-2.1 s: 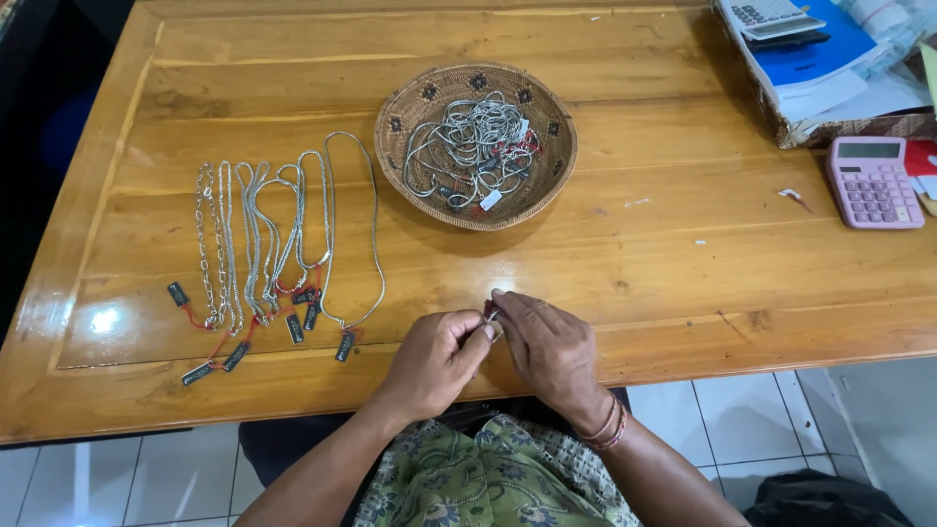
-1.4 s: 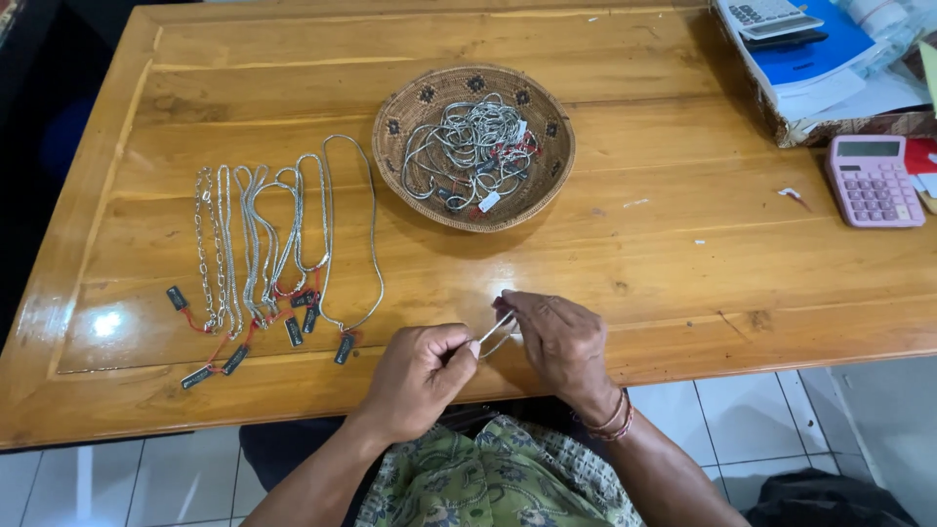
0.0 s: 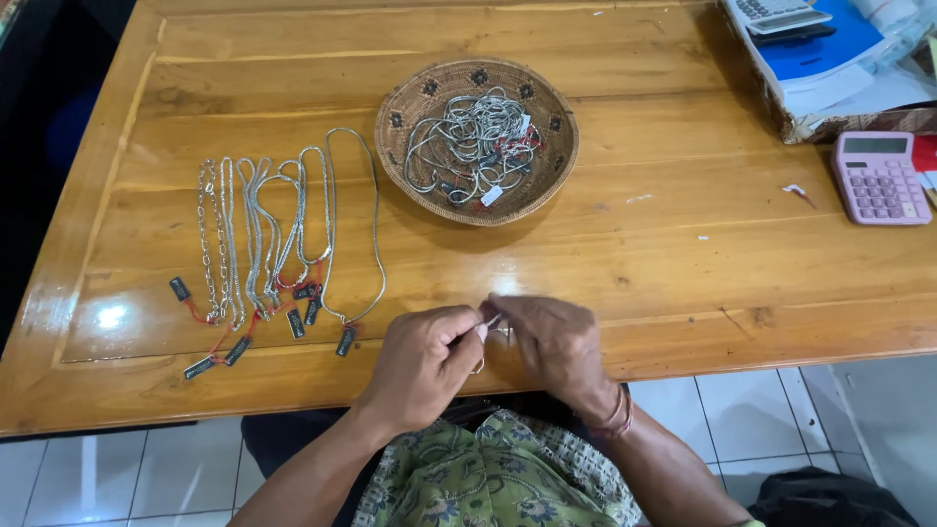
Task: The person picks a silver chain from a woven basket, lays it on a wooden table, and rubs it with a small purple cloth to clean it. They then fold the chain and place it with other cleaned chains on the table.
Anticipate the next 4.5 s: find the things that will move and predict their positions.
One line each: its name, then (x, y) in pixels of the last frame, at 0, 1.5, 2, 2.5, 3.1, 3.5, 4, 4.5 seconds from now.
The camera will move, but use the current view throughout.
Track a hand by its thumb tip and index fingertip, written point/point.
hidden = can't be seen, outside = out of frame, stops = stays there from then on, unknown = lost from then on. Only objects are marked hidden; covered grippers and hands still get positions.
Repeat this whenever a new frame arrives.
thin silver chain with black tag: (490, 331) (489, 312) (494, 322) (486, 326) (470, 335) (470, 335) (454, 314) (471, 325)
small purple cloth: (490, 310) (498, 302) (493, 305) (494, 318) (490, 324) (484, 323) (507, 309) (490, 332)
left hand: (479, 329)/(464, 359) (490, 323)/(487, 330) (488, 331)/(472, 358) (482, 306)/(480, 328) (488, 307)/(471, 331) (482, 299)/(476, 322) (429, 310)/(429, 324) (468, 302)/(468, 311)
right hand: (504, 309)/(494, 302) (503, 295)/(496, 282) (506, 307)/(494, 297) (491, 312)/(478, 301) (489, 313)/(477, 303) (483, 310)/(469, 303) (509, 299)/(495, 304) (491, 318)/(483, 332)

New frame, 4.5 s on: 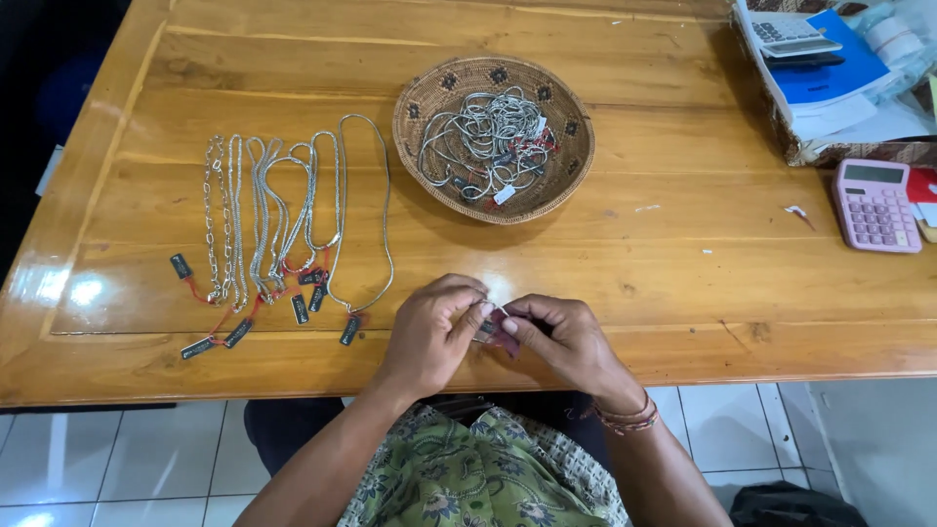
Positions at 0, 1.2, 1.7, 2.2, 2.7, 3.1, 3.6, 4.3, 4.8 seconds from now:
thin silver chain with black tag: (486, 325) (490, 319) (498, 321) (505, 323) (508, 332) (510, 334) (510, 331) (496, 324) (496, 309)
small purple cloth: (505, 334) (493, 292) (505, 312) (518, 333) hidden hidden hidden (505, 311) (500, 322)
left hand: (485, 302)/(483, 312) (485, 289)/(490, 301) (498, 299)/(503, 311) (498, 307)/(504, 323) (502, 317)/(504, 337) (503, 327)/(505, 347) (502, 326)/(506, 341) (491, 329)/(519, 315) (495, 339)/(517, 328)
right hand: (507, 320)/(498, 333) (510, 301)/(494, 274) (509, 306)/(499, 301) (519, 310)/(510, 332) (517, 312)/(510, 337) (516, 319)/(516, 347) (528, 316)/(517, 341) (507, 312)/(512, 298) (503, 320)/(505, 319)

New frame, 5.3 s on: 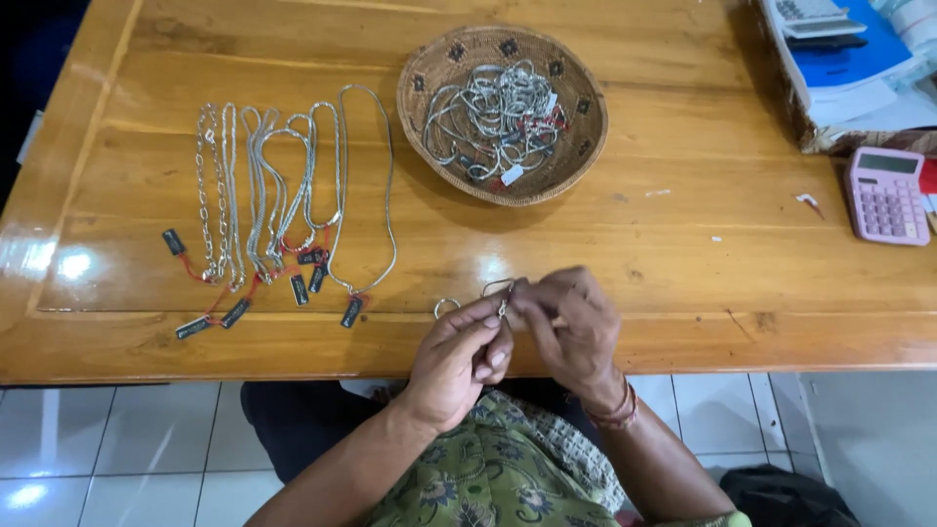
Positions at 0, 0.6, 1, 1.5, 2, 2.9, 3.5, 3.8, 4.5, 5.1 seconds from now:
thin silver chain with black tag: (499, 302) (501, 304) (503, 297) (510, 300) (490, 300) (485, 312) (495, 323) (494, 320) (478, 284) (524, 262)
small purple cloth: (521, 294) (520, 295) (529, 292) (540, 288) (551, 284) (498, 318) (548, 284) hidden hidden hidden
left hand: (497, 324)/(525, 298) (504, 327)/(527, 298) (508, 334)/(520, 292) (510, 336)/(527, 306) (487, 318)/(501, 286) (488, 329)/(475, 339) (468, 301)/(470, 312) (495, 289)/(492, 307) (474, 260)/(487, 252) (523, 291)/(540, 231)
right hand: (517, 304)/(518, 297) (515, 303)/(515, 296) (510, 310)/(508, 306) (512, 311)/(513, 303) (566, 264)/(554, 272) (501, 321)/(504, 303) (555, 283)/(546, 280) (505, 299)/(498, 273) (554, 293)/(553, 286) (514, 293)/(514, 274)

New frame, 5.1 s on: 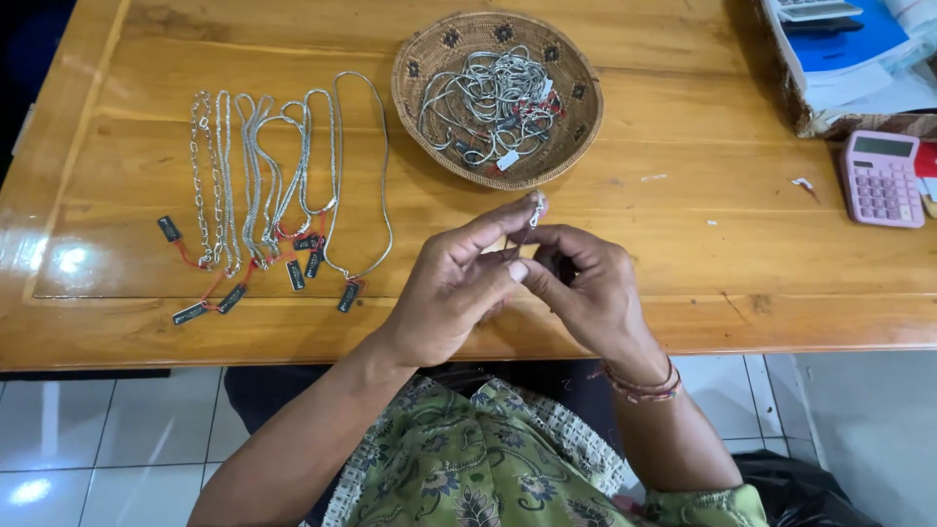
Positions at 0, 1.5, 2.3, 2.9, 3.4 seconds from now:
thin silver chain with black tag: (523, 242) (448, 224) (440, 232) (417, 224) (458, 243)
left hand: (522, 269)/(538, 210) (441, 207)/(467, 156) (404, 202)/(426, 190) (409, 192)/(435, 177) (339, 214)/(341, 205)
right hand: (513, 273)/(513, 255) (427, 322)/(445, 259) (391, 328)/(387, 300) (431, 274)/(444, 216) (560, 227)/(552, 234)

